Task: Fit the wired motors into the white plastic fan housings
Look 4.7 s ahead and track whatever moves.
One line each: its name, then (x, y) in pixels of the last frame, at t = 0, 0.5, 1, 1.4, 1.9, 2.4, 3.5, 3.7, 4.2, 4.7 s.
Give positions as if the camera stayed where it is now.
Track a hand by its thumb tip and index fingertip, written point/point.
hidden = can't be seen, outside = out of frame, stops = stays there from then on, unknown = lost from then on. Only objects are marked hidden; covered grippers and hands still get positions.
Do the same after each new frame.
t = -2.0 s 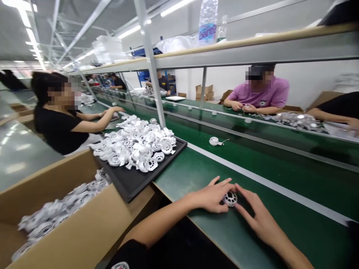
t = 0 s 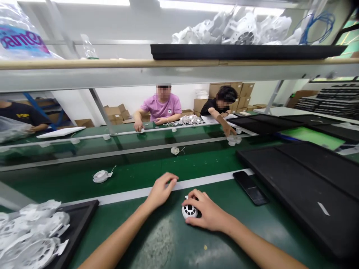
white plastic fan housing: (190, 211) (203, 190) (202, 190) (202, 188) (202, 188) (199, 191) (191, 220) (192, 220) (188, 214) (191, 196)
wired motor: (175, 150) (179, 175) (186, 212) (184, 221) (186, 219) (189, 219) (191, 222) (193, 222) (188, 216) (191, 197)
left hand: (175, 180)/(179, 177) (168, 147)/(165, 143) (191, 213)/(186, 198) (191, 233)/(184, 203) (191, 232)/(189, 212) (190, 228)/(185, 199) (189, 232)/(183, 199) (189, 235)/(184, 201) (186, 208)/(189, 204) (194, 196)/(191, 189)
right hand: (187, 223)/(182, 206) (199, 198)/(196, 186) (203, 192)/(198, 183) (182, 217)/(183, 214) (191, 220)/(186, 221) (199, 197)/(198, 185) (188, 230)/(184, 209) (188, 230)/(185, 209) (189, 218)/(182, 203) (196, 203)/(194, 180)

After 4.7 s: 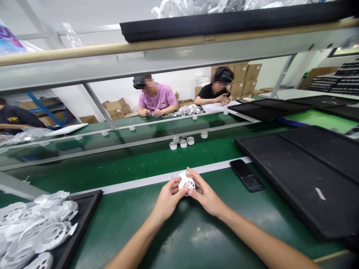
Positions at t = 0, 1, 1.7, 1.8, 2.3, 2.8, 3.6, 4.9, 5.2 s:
white plastic fan housing: (187, 185) outside stops
wired motor: (187, 186) (114, 171) stops
wired motor: (173, 146) (168, 144) (166, 181) (168, 208) (133, 262) outside (108, 252) stops
wired motor: hidden hidden hidden (178, 197) (156, 221) (167, 205) (168, 205) outside outside
wired motor: hidden hidden hidden hidden (168, 235) hidden hidden (183, 214) (183, 214)
wired motor: hidden hidden hidden hidden (183, 204) (197, 194) stops
wired motor: hidden hidden hidden hidden (195, 218) (206, 209) stops
left hand: (187, 185)/(185, 179) (173, 148)/(167, 139) (171, 188)/(168, 173) (176, 211)/(172, 192) (147, 262)/(143, 230) outside/(141, 254) (119, 258)/(117, 240) outside/(99, 266) outside
right hand: (188, 192)/(187, 171) (185, 139)/(188, 134) (175, 180)/(168, 173) (181, 200)/(171, 191) (161, 243)/(155, 219) (161, 237)/(158, 223) (167, 209)/(169, 199) (143, 266)/(140, 264) (143, 264)/(138, 258)

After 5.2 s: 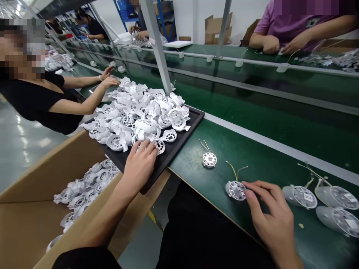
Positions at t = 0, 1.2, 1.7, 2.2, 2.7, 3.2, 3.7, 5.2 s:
wired motor: (236, 191) (244, 189) (246, 189) (248, 190) (244, 188) (248, 193) (266, 103) (247, 104)
white plastic fan housing: hidden hidden (248, 187) (249, 187) (245, 186) (249, 192) (271, 103) (248, 105)
white plastic fan housing: (158, 146) (281, 162) (276, 166) (276, 166) (276, 166) (276, 166) (266, 174) (297, 171)
wired motor: hidden hidden (287, 88) (287, 88) (287, 88) (287, 88) (287, 88) (281, 199)
left hand: (154, 155)/(162, 152) (239, 202)/(239, 173) (233, 195)/(237, 169) (233, 197)/(237, 169) (233, 197)/(237, 169) (233, 195)/(239, 179) (254, 111)/(251, 104) (248, 207)/(259, 191)
right hand: (248, 193)/(243, 185) (265, 163)/(277, 149) (237, 193)/(244, 180) (240, 198)/(244, 180) (233, 197)/(240, 182) (231, 196)/(238, 183) (264, 172)/(263, 160) (252, 205)/(256, 197)

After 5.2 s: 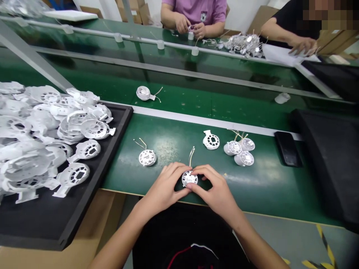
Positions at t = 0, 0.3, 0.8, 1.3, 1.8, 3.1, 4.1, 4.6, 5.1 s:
wired motor: (232, 148) (232, 148) (232, 148) (232, 148) (232, 148) (210, 160) (200, 170) (193, 164) (195, 175)
white plastic fan housing: (211, 140) (211, 140) (207, 150) (191, 175) (189, 174) (182, 92) (141, 90) stops
wired motor: (190, 179) (189, 177) (188, 185) (190, 180) (187, 176) (182, 92) (141, 89) stops
wired motor: (282, 98) (282, 98) (282, 98) (282, 98) (282, 98) (282, 98) (210, 83) (214, 155) (223, 155)
left hand: (189, 187)/(192, 170) (193, 188)/(194, 172) (192, 189)/(190, 163) (187, 183)/(183, 154) (186, 183)/(184, 154) (184, 99)/(184, 93) (200, 180)/(200, 165) (191, 172)/(193, 158) (192, 183)/(195, 169)
right hand: (190, 185)/(191, 176) (193, 181)/(188, 179) (203, 150)/(203, 139) (188, 186)/(190, 167) (186, 185)/(189, 167) (218, 167)/(213, 157) (205, 86)/(207, 80) (212, 156)/(208, 143) (192, 181)/(193, 172)

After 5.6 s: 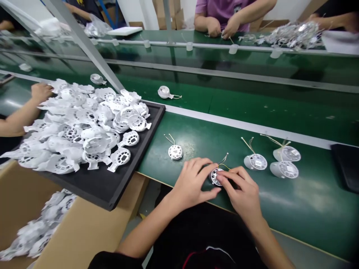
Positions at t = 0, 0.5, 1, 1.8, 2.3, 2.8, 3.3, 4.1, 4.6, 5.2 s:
wired motor: (175, 152) (197, 168) (199, 167) (199, 169) (198, 167) (198, 166) (211, 159) (177, 95) stops
wired motor: (217, 176) (225, 168) (239, 162) (239, 162) (239, 162) (239, 162) (239, 162) (245, 161) (258, 159) (258, 159)
wired motor: (256, 161) (256, 161) (256, 161) (256, 161) (256, 161) (256, 161) (256, 161) (265, 137) (212, 171) (205, 174)
white plastic fan housing: (120, 158) (120, 158) (182, 172) (200, 167) (198, 166) (198, 165) (211, 157) (177, 96) stops
left hand: (214, 183)/(214, 163) (193, 175)/(186, 153) (177, 189)/(181, 187) (196, 176)/(191, 149) (197, 174)/(191, 148) (195, 177)/(195, 152) (210, 149)/(211, 144) (255, 146)/(260, 137) (209, 169)/(210, 159) (208, 182)/(208, 166)
right hand: (221, 178)/(218, 173) (231, 172)/(230, 165) (229, 187)/(222, 167) (197, 175)/(199, 159) (195, 174)/(198, 159) (193, 173)/(196, 159) (209, 167)/(211, 148) (246, 171)/(248, 153) (235, 173)/(242, 151) (207, 179)/(208, 173)

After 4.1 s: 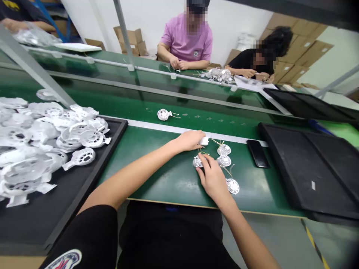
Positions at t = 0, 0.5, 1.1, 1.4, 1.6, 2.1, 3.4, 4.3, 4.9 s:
wired motor: (198, 161) (206, 158) (206, 158) (206, 158) (206, 158) (206, 158) (206, 158) (180, 175) (170, 170)
wired motor: (204, 140) (171, 173) (166, 177) (163, 178) (160, 179) (160, 174) (162, 174) (173, 116) (156, 116)
white plastic fan housing: (82, 156) (82, 156) (82, 156) (82, 156) (82, 156) (164, 184) (164, 175) (173, 116) (157, 117)
left hand: (203, 148)/(205, 141) (170, 172)/(171, 164) (170, 185)/(169, 171) (173, 190)/(170, 173) (150, 180)/(149, 164) (146, 192)/(152, 191) (164, 189)/(163, 164) (172, 121)/(173, 115) (97, 145)/(103, 136)
right hand: (199, 168)/(198, 154) (189, 170)/(190, 152) (168, 182)/(169, 177) (168, 181)/(165, 178) (169, 179)/(165, 178) (177, 196)/(171, 176) (162, 185)/(163, 171) (180, 179)/(178, 171) (170, 174)/(169, 162)

